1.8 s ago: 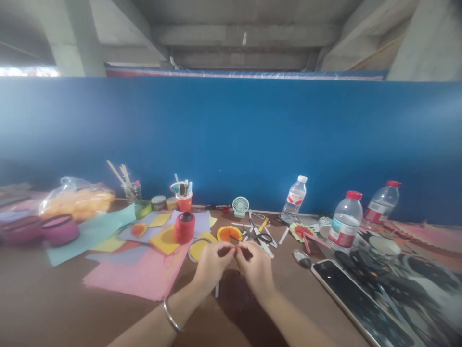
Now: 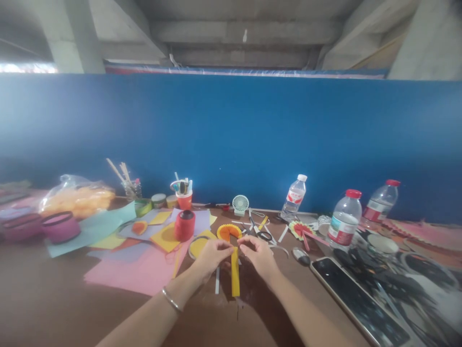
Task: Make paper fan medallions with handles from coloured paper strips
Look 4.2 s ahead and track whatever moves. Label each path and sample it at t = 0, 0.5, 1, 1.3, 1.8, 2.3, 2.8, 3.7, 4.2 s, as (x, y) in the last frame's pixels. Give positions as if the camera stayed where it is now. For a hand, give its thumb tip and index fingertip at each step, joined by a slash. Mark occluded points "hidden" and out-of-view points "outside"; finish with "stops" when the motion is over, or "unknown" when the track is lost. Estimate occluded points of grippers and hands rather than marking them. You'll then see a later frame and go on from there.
yellow paper strip handle: (235, 272) (235, 275) (233, 280) (233, 257) (225, 241) stops
left hand: (237, 248)/(237, 250) (237, 251)/(236, 253) (237, 256)/(236, 259) (227, 241)/(227, 242) (214, 232)/(213, 233) stops
right hand: (243, 246)/(238, 244) (243, 250)/(236, 249) (242, 257)/(235, 255) (250, 246)/(246, 244) (237, 253)/(235, 250) (237, 251)/(236, 251) stops

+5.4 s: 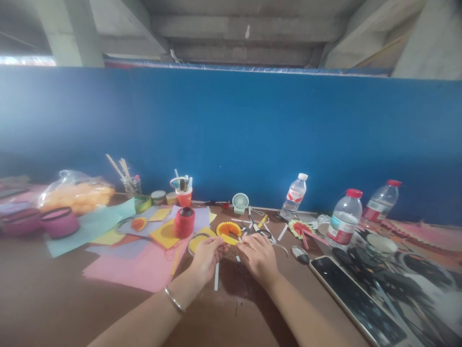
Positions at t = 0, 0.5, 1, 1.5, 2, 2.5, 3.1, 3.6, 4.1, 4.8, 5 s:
yellow paper strip handle: (230, 240) (233, 254) (235, 269) (236, 269) (237, 270) (237, 270) (234, 271) (239, 270) (243, 269) (238, 271) (238, 271)
left hand: (225, 241)/(225, 241) (230, 253)/(230, 259) (224, 271)/(227, 276) (225, 271)/(225, 279) (219, 275)/(225, 282) (219, 273)/(228, 281) (213, 280)/(218, 287) (215, 284)/(218, 291) (222, 273)/(228, 279) (225, 275)/(224, 282) (220, 275)/(223, 281)
right hand: (241, 247)/(238, 248) (242, 252)/(241, 259) (241, 269)/(240, 274) (241, 269)/(241, 275) (242, 269)/(241, 275) (242, 270)/(240, 276) (246, 271)/(246, 276) (259, 268)/(257, 277) (255, 271)/(261, 273) (249, 271)/(249, 275) (251, 272)/(249, 274)

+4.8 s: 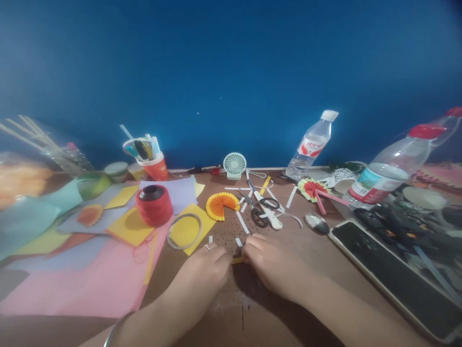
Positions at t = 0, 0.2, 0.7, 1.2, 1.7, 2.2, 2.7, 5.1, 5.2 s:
yellow paper strip handle: (238, 260) (237, 260) (237, 260) (236, 259) (238, 259) (236, 259) (237, 251) (233, 251) (232, 254)
left hand: (220, 267)/(220, 275) (213, 269)/(219, 274) (219, 261)/(226, 267) (221, 264)/(227, 268) (209, 272)/(217, 273) (219, 259)/(217, 267) (223, 253)/(230, 257) unknown
right hand: (252, 259)/(253, 265) (254, 258)/(252, 263) (251, 254)/(251, 253) (245, 262)/(234, 266) (265, 260)/(259, 264) (252, 259)/(257, 262) (244, 251)/(246, 263) (254, 248)/(249, 255) (251, 251)/(246, 257)

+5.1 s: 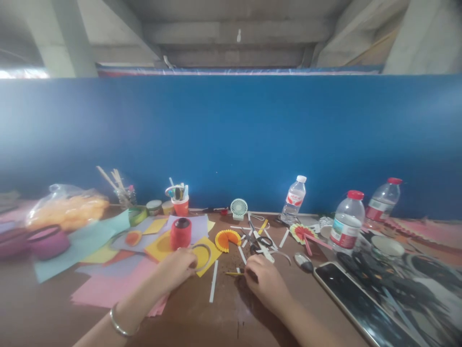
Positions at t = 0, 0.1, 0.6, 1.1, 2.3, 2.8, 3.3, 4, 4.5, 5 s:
thin white tape roll: hidden (198, 257) (223, 253) (224, 243) (224, 254) (225, 247) (223, 248) (227, 255) (229, 257) (212, 256)
right hand: (252, 273)/(248, 279) (250, 276)/(246, 280) (232, 264)/(228, 249) (230, 242)/(224, 234) (227, 253)/(228, 260) (238, 251)/(233, 257) (231, 254)/(225, 259) (232, 258)/(233, 265) (238, 260)/(230, 267) (242, 246)/(231, 242)

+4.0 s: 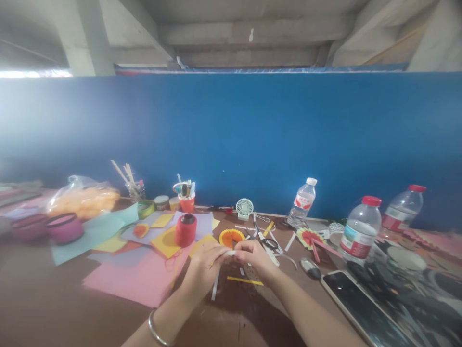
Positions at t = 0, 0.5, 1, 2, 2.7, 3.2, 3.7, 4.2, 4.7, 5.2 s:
orange and yellow pleated paper fan: (232, 237) (232, 237) (232, 237) (232, 237) (232, 237) (232, 237) (232, 237) (226, 241) (223, 242) (218, 242)
thin white tape roll: (230, 254) (232, 256) (214, 253) (228, 250) (224, 257) (209, 244) (205, 245) hidden hidden hidden
left hand: (227, 255)/(235, 256) (226, 255)/(234, 255) (213, 239)/(217, 242) (233, 254)/(237, 255) (223, 266)/(227, 272) (214, 248)/(218, 256) (217, 255)/(217, 254) (222, 254)/(222, 243) (218, 250)/(224, 242) (218, 243)/(221, 243)
right hand: (236, 256)/(237, 264) (241, 259)/(233, 266) (247, 245)/(235, 240) (236, 241)/(240, 243) (234, 259)/(227, 260) (245, 241)/(244, 246) (243, 240)/(243, 212) (238, 241)/(229, 213) (233, 243)/(234, 212) (231, 245)/(229, 221)

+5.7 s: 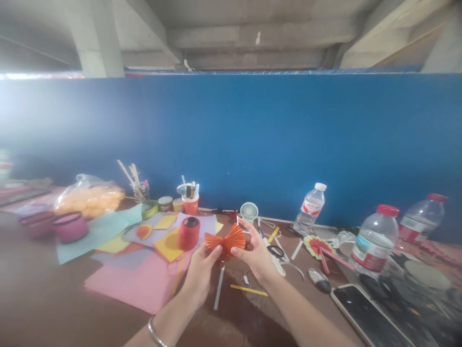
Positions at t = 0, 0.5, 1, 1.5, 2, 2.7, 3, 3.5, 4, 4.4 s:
orange and yellow pleated paper fan: (225, 243) (229, 249) (222, 250) (225, 261) (225, 257) (231, 256) (231, 258) (231, 254) (233, 246) (232, 246)
left hand: (222, 247)/(224, 243) (225, 253)/(227, 251) (224, 251)/(226, 251) (225, 258)/(230, 254) (222, 249)/(224, 243) (230, 264)/(234, 257) (234, 263)/(238, 261) (234, 260)/(236, 259) (225, 248)/(226, 247) (226, 251)/(227, 251)
right hand: (233, 249)/(239, 220) (243, 234)/(242, 220) (230, 258)/(232, 227) (230, 263)/(234, 223) (230, 254)/(235, 223) (235, 252)/(237, 221) (234, 251)/(239, 220) (233, 249)/(236, 223) (235, 249)/(236, 225) (235, 248)/(244, 221)

